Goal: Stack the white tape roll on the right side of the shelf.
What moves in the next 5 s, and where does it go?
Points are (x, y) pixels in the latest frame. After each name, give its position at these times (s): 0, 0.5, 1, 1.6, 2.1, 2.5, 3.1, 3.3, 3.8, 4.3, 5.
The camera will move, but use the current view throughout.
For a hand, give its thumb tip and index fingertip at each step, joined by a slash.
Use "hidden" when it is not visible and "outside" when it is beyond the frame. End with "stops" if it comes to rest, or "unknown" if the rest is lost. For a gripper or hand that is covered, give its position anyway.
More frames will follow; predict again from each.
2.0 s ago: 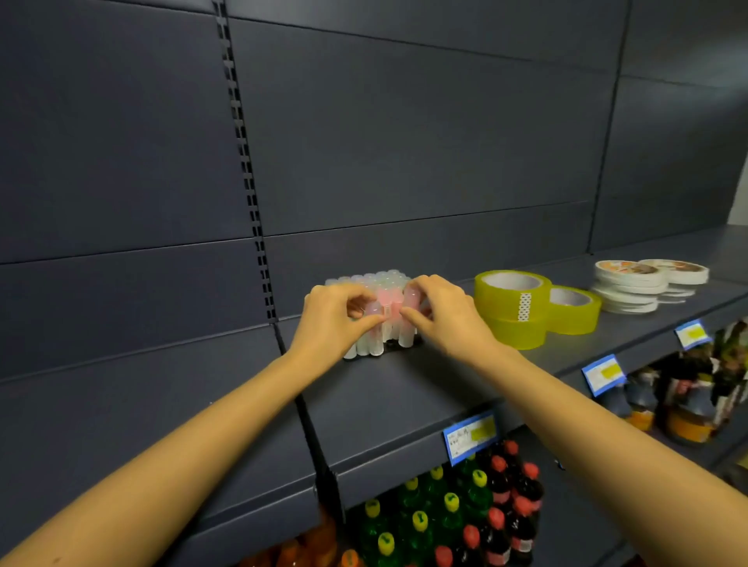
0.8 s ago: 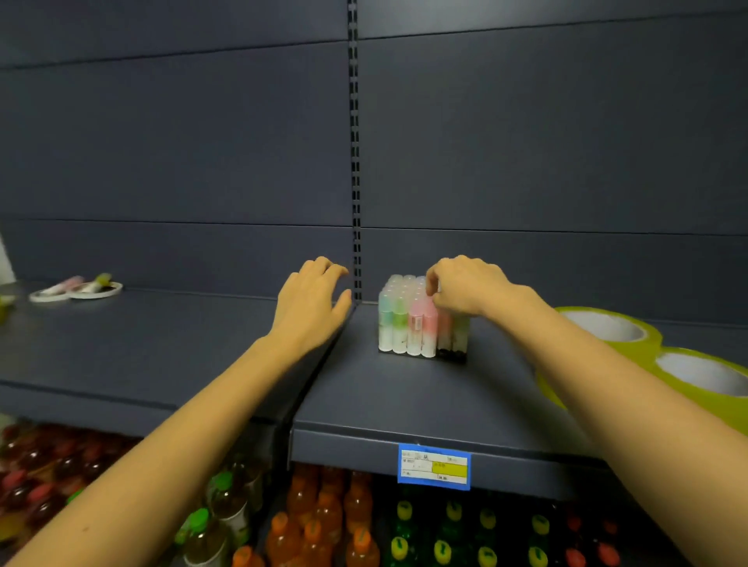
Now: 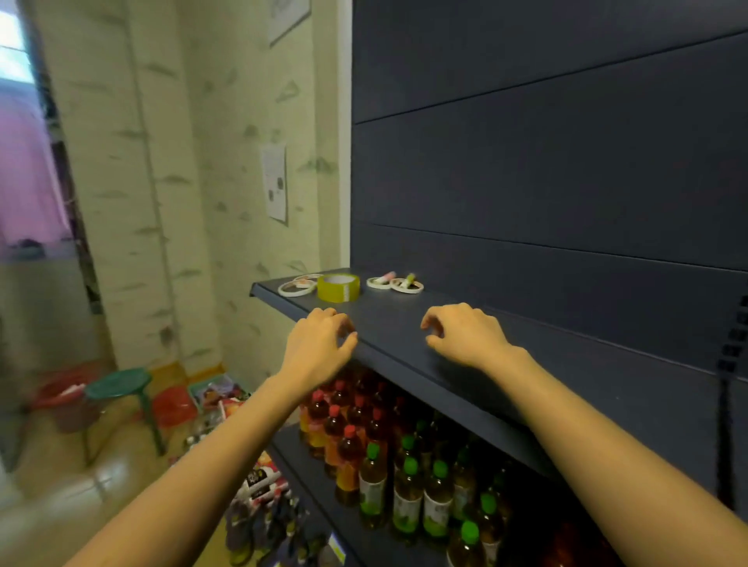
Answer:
yellow packing tape roll: (338, 288) (338, 288) (338, 288) (371, 280) (382, 297) (409, 335) outside outside hidden hidden hidden
white tape roll: (294, 290) (294, 290) (294, 290) (298, 289) (325, 282) (381, 309) (568, 455) (722, 564) outside hidden hidden
left hand: (356, 327)/(349, 328) (254, 309)/(255, 314) (263, 283)/(263, 289) (295, 283)/(278, 288) (321, 272)/(311, 280) (382, 296)/(362, 302) (566, 408)/(512, 406) (708, 490)/(613, 475) outside outside unknown
right hand: (427, 329)/(419, 321) (328, 293)/(330, 292) (339, 269)/(363, 268) (377, 270)/(381, 276) (392, 286)/(399, 294) (434, 334)/(439, 351) outside unknown

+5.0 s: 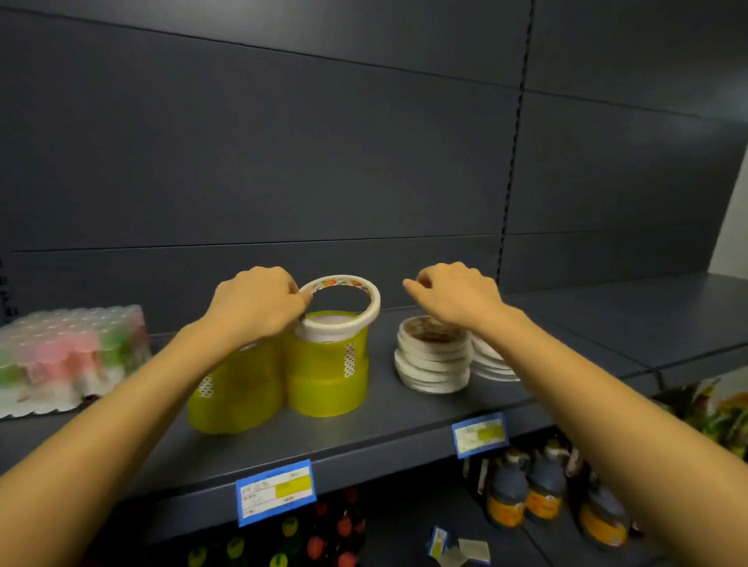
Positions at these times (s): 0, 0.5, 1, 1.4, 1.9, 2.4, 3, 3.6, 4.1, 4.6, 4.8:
white tape roll: (337, 307) (438, 324) (432, 330) stops
left hand: (310, 287)/(296, 311) (404, 310)/(389, 320) (249, 298)/(221, 303) outside unknown
right hand: (403, 273)/(417, 288) (495, 281)/(496, 289) (338, 279)/(331, 278) outside unknown

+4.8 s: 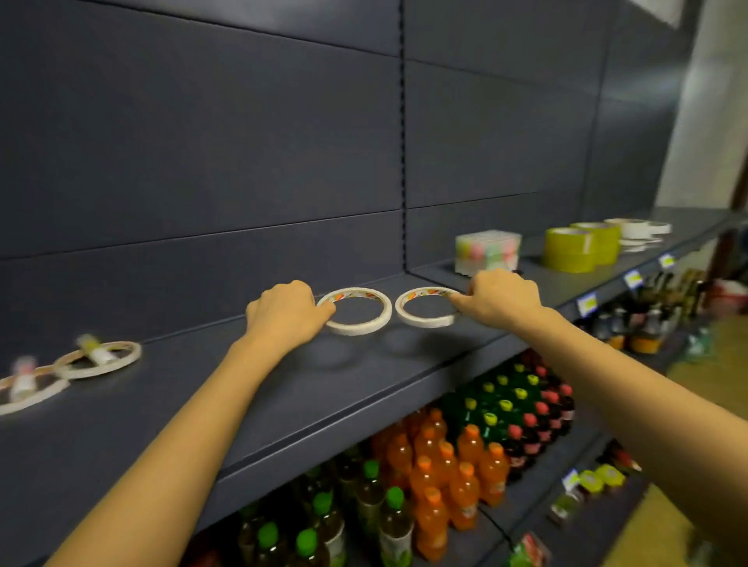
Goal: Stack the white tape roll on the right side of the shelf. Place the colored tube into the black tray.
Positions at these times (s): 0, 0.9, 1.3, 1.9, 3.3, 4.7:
white tape roll: (354, 311) (665, 279) (668, 244) (636, 215) (626, 222) (626, 222)
white tape roll: (429, 307) (743, 284) (734, 251) (683, 221) (652, 218) (652, 218)
left hand: (330, 299)/(307, 320) (650, 265)/(623, 278) (656, 231)/(629, 239) (623, 209)/(609, 217) (617, 191)/(605, 196) (484, 428)/(455, 465)
right hand: (440, 286)/(473, 302) outside (747, 242)/outside (690, 213)/(702, 228) (636, 192)/(636, 196) (455, 361)/(427, 354)

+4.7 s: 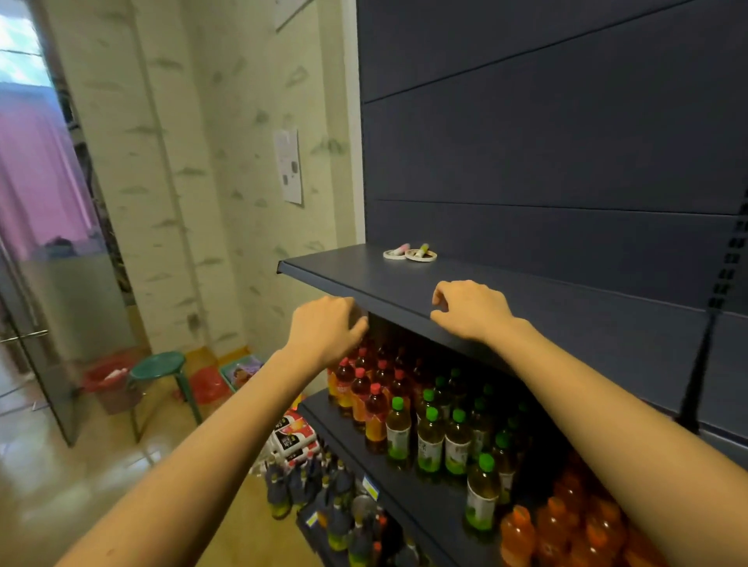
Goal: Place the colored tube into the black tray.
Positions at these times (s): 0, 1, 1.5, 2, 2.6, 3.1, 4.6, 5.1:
pink glue stick tube: (401, 250) (401, 250) (401, 250) (401, 251) (424, 227) (553, 273) outside outside
yellow-green glue stick tube: (422, 250) (422, 250) (420, 245) (417, 240) (458, 247) (636, 331) outside outside
left hand: (366, 307)/(352, 309) (373, 235)/(369, 238) (383, 236)/(379, 239) (407, 243)/(395, 245) (427, 219)/(423, 225) (552, 266)/(553, 266) outside outside
right hand: (431, 306)/(433, 297) (410, 240)/(417, 243) (416, 241)/(429, 241) (411, 230)/(426, 225) (451, 234)/(470, 231) (620, 304)/(665, 301) outside outside

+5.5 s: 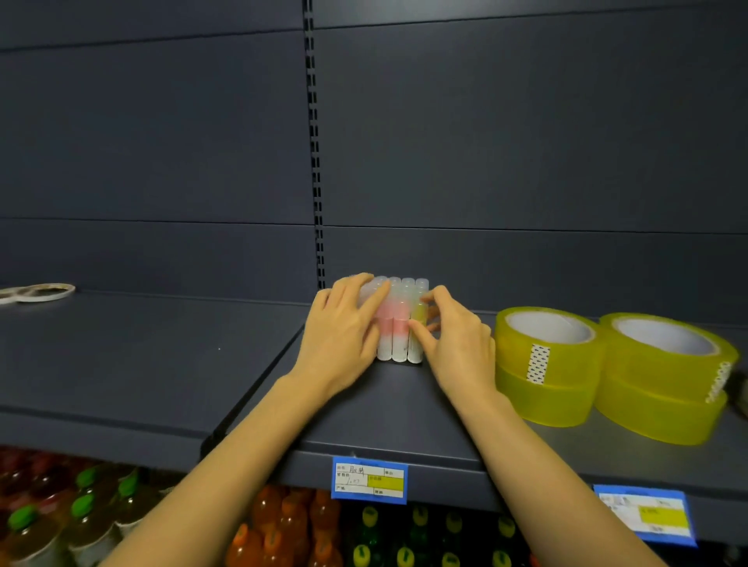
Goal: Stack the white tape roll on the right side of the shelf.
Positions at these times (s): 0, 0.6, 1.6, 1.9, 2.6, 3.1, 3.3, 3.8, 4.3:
white tape roll: (7, 297) (7, 297) (7, 297) (7, 297) (7, 297) (13, 298) (11, 299) (43, 306) (119, 387)
white tape roll: (46, 292) (46, 292) (46, 292) (46, 292) (50, 293) (48, 288) (43, 296) (39, 326) (5, 477)
left hand: (370, 321)/(381, 287) (224, 324)/(236, 302) outside outside outside outside outside (34, 288)/(15, 299) (119, 352)/(78, 365)
right hand: (408, 315)/(422, 292) (365, 325)/(362, 301) outside outside (52, 286)/(81, 292) (60, 277)/(84, 294) (62, 288)/(74, 308) (69, 320)/(80, 350) (101, 471)/outside

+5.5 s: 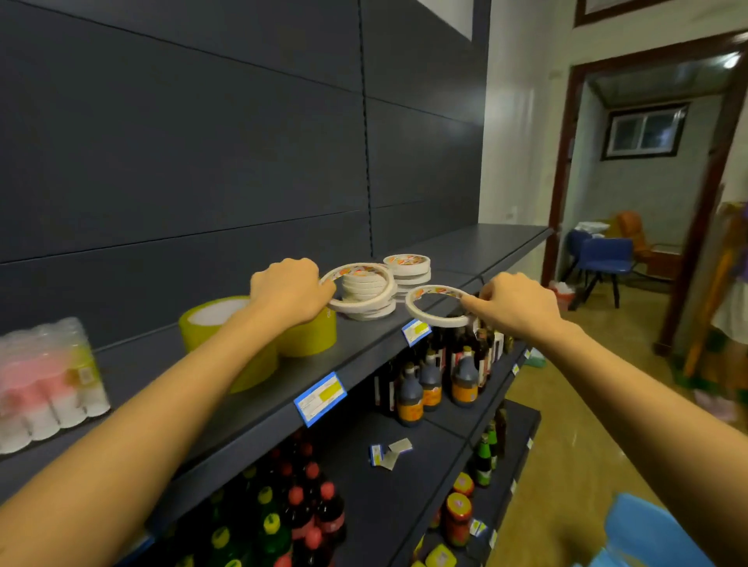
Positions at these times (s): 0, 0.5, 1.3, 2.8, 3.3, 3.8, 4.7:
white tape roll: (358, 288) (369, 260) (368, 269) stops
white tape roll: (441, 305) (448, 255) (433, 247) (405, 248) stops
left hand: (329, 274)/(310, 291) (349, 254)/(336, 267) (427, 265)/(420, 274) (368, 243)/(385, 252) (368, 242)/(386, 250) (368, 240)/(381, 250) (382, 234)/(377, 252)
right hand: (454, 289)/(485, 314) (451, 243)/(469, 261) (415, 239)/(425, 257) (401, 235)/(382, 254) (395, 233)/(381, 254) (396, 233)/(379, 246) (402, 233)/(375, 255)

